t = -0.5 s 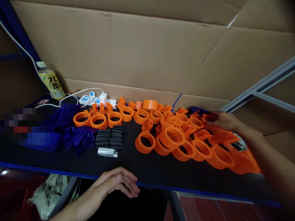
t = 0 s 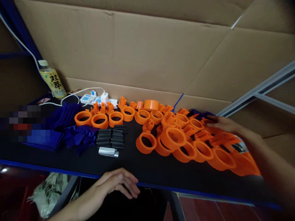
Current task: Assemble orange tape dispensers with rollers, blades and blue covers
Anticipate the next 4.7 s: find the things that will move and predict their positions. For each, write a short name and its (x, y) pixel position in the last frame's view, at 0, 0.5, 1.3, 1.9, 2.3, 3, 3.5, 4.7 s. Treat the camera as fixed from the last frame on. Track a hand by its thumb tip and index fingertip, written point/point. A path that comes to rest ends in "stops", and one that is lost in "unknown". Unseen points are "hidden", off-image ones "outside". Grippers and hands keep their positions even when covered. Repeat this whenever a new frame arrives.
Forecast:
orange tape dispenser body: (195, 124) (197, 124) (151, 137) (97, 187) (95, 189) (102, 194) (107, 193) (110, 187)
serrated metal blade: hidden hidden hidden hidden hidden (116, 154) (110, 150) (107, 145)
left hand: (122, 170)/(137, 181) (124, 173)/(138, 183) (118, 178)/(127, 152) (88, 151)/(106, 149) (89, 152)/(103, 155) (103, 153)/(108, 150) (112, 161)/(108, 161) (108, 155)/(105, 157)

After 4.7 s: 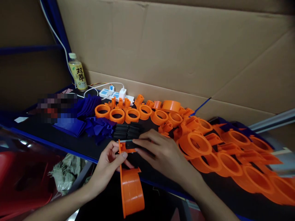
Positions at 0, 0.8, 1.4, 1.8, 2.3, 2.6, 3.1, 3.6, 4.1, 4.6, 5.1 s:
orange tape dispenser body: (130, 182) (117, 183) (114, 182) (115, 176) (121, 181) (120, 183) (115, 187) (113, 189) (110, 185) (105, 184) (107, 182)
serrated metal blade: (126, 141) (123, 140) (117, 139) (112, 136) (117, 137) (119, 139) (120, 142) (122, 144) (120, 142) hidden hidden
black roller: (130, 144) (122, 145) (117, 144) (112, 141) (117, 142) (119, 143) (119, 146) (121, 149) (119, 147) (113, 147) (114, 146)
small blue end cap: hidden hidden hidden (117, 115) (128, 141) (130, 145) (129, 151) (130, 153) (126, 156) (119, 153) (121, 151)
left hand: (127, 151)/(123, 152) (119, 147)/(124, 147) (113, 146)/(119, 146) (110, 144)/(116, 145) (116, 144)/(121, 143) (117, 146)/(122, 145) (124, 149)/(123, 147) (122, 156)/(128, 153) (127, 159)/(123, 137) (122, 152)/(124, 145) (124, 149)/(125, 150)
right hand: (139, 148)/(133, 142) (126, 126)/(120, 122) (114, 122)/(108, 124) (123, 113)/(118, 110) (131, 147)/(125, 133) (130, 154)/(126, 135) (132, 157)/(127, 141) (132, 161)/(128, 137) (129, 158)/(123, 143) (98, 115)/(101, 112) (87, 90)/(89, 88)

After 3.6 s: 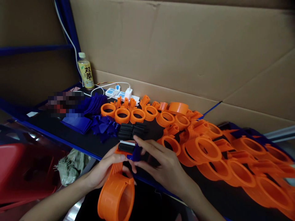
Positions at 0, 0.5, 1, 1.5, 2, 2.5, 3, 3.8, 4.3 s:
orange tape dispenser body: (117, 187) (113, 182) (109, 181) (111, 180) (120, 175) (125, 173) (130, 179) (131, 176) (130, 174)
serrated metal blade: (127, 143) (125, 141) hidden hidden hidden hidden hidden (115, 140) (118, 153)
black roller: (126, 148) (124, 146) (118, 146) (119, 145) hidden hidden hidden hidden hidden
small blue end cap: (135, 153) (130, 155) (123, 152) (125, 150) (122, 143) (112, 142) (115, 146) (119, 152) (121, 169)
blue plastic cover: hidden hidden hidden hidden (106, 93) (132, 134) (134, 151) (138, 158) (141, 172)
left hand: (126, 156)/(132, 152) (131, 158)/(127, 137) (127, 151)/(128, 144) (129, 149)/(129, 150) (128, 146)/(129, 139) (117, 141)/(120, 134) (118, 145)/(120, 133) (125, 151)/(125, 134) (134, 177)/(132, 141)
right hand: (136, 161)/(133, 137) (134, 157)/(128, 142) (105, 113)/(107, 110) (94, 89)/(97, 86) (111, 76)/(109, 74) (137, 127)/(132, 126) (134, 158)/(128, 137) (135, 163)/(132, 142) (138, 156)/(139, 154)

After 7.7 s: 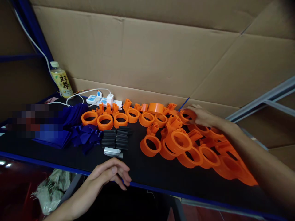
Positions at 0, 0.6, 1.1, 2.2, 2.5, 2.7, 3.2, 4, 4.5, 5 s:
orange tape dispenser body: (185, 116) (166, 143) (100, 191) (100, 191) (112, 190) (116, 193) (115, 195) (104, 197) (105, 191) (109, 189)
serrated metal blade: hidden hidden hidden (119, 155) (129, 150) (126, 152) (121, 155) (115, 153) (107, 147) (104, 147)
black roller: hidden hidden hidden hidden hidden hidden hidden hidden (120, 129) (105, 151)
left hand: (118, 163)/(129, 169) (116, 168)/(127, 150) (102, 149)/(111, 148) (101, 149)/(111, 147) (109, 154)/(117, 148) (117, 161)/(122, 151) (121, 167)/(123, 159) (117, 158)/(121, 152) (110, 151)/(114, 148) (112, 153)/(113, 150)
right hand: (188, 119)/(182, 109) (174, 166)/(173, 132) (132, 167)/(124, 155) (125, 150)/(124, 153) (136, 152)/(135, 150) (133, 153)/(132, 152) (130, 156)/(128, 156) (118, 134)/(116, 130) (116, 131)/(112, 127) (115, 151)/(107, 147)

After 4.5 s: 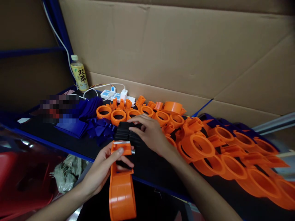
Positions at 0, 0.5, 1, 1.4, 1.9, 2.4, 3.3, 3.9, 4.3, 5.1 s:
orange tape dispenser body: (121, 185) (126, 185) (120, 184) (114, 187) (115, 186) (115, 183) (112, 188) (113, 188) (113, 189) (115, 190)
serrated metal blade: (122, 142) (119, 142) (119, 142) (117, 141) (115, 141) (112, 139) (110, 140) (116, 142) (118, 142) (120, 145)
black roller: (135, 126) (121, 147) (117, 147) (118, 147) (118, 147) (115, 144) (114, 145) (116, 146) (117, 147) (120, 150)
small blue end cap: hidden hidden hidden hidden hidden (109, 119) (126, 149) (125, 151) (126, 149) (127, 159)
left hand: (125, 147)/(128, 145) (128, 150)/(127, 146) (123, 148)/(123, 144) (120, 145)/(121, 149) (116, 142)/(120, 150) (116, 141)/(118, 148) (111, 140)/(121, 145) (118, 142)/(122, 145) (121, 145)/(124, 150) (123, 155)/(126, 147)
right hand: (131, 127)/(127, 123) (131, 147)/(124, 143) (130, 153)/(121, 153) (132, 128)/(124, 127) (114, 121)/(109, 122) (114, 114)/(107, 114) (128, 154)/(120, 136) (129, 155)/(121, 143) (130, 154)/(125, 143) (134, 160)/(127, 150)

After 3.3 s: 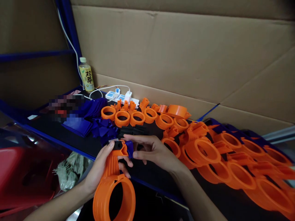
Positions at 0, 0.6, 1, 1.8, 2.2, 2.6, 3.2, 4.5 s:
orange tape dispenser body: (114, 187) (116, 187) (115, 188) (118, 189) (115, 193) (120, 186) (117, 184) (129, 168)
serrated metal blade: (114, 140) (119, 142) (122, 142) (124, 145) (124, 150) (127, 147) hidden hidden
black roller: (118, 145) (120, 146) (121, 147) (123, 150) (122, 155) (124, 152) hidden hidden
small blue end cap: (130, 149) (128, 152) (130, 149) (130, 159) (131, 163) (128, 164) (122, 158) (114, 143)
blue plastic cover: hidden hidden hidden hidden hidden hidden (93, 106) (137, 154)
left hand: (115, 140)/(124, 146) (122, 142)/(126, 146) (124, 145)/(127, 150) (127, 155)/(130, 148) (134, 173)/(133, 152) (135, 165)/(132, 146) (131, 158)/(131, 156) (120, 140)/(119, 131)
right hand: (132, 155)/(124, 137) (133, 156)/(125, 143) (133, 155)/(128, 143) (137, 161)/(130, 151) (135, 170)/(131, 147) (134, 173)/(127, 150) (93, 102)/(98, 96) (130, 158)/(127, 143)

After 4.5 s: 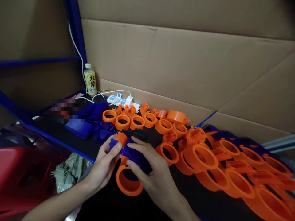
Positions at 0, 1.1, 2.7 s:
small blue end cap: (114, 145) (123, 165) hidden
blue plastic cover: (136, 157) (141, 167) hidden
left hand: (120, 142)/(119, 134) (135, 171)/(134, 141) (129, 152)/(140, 154)
right hand: (129, 160)/(127, 146) (139, 151)/(141, 148) unknown

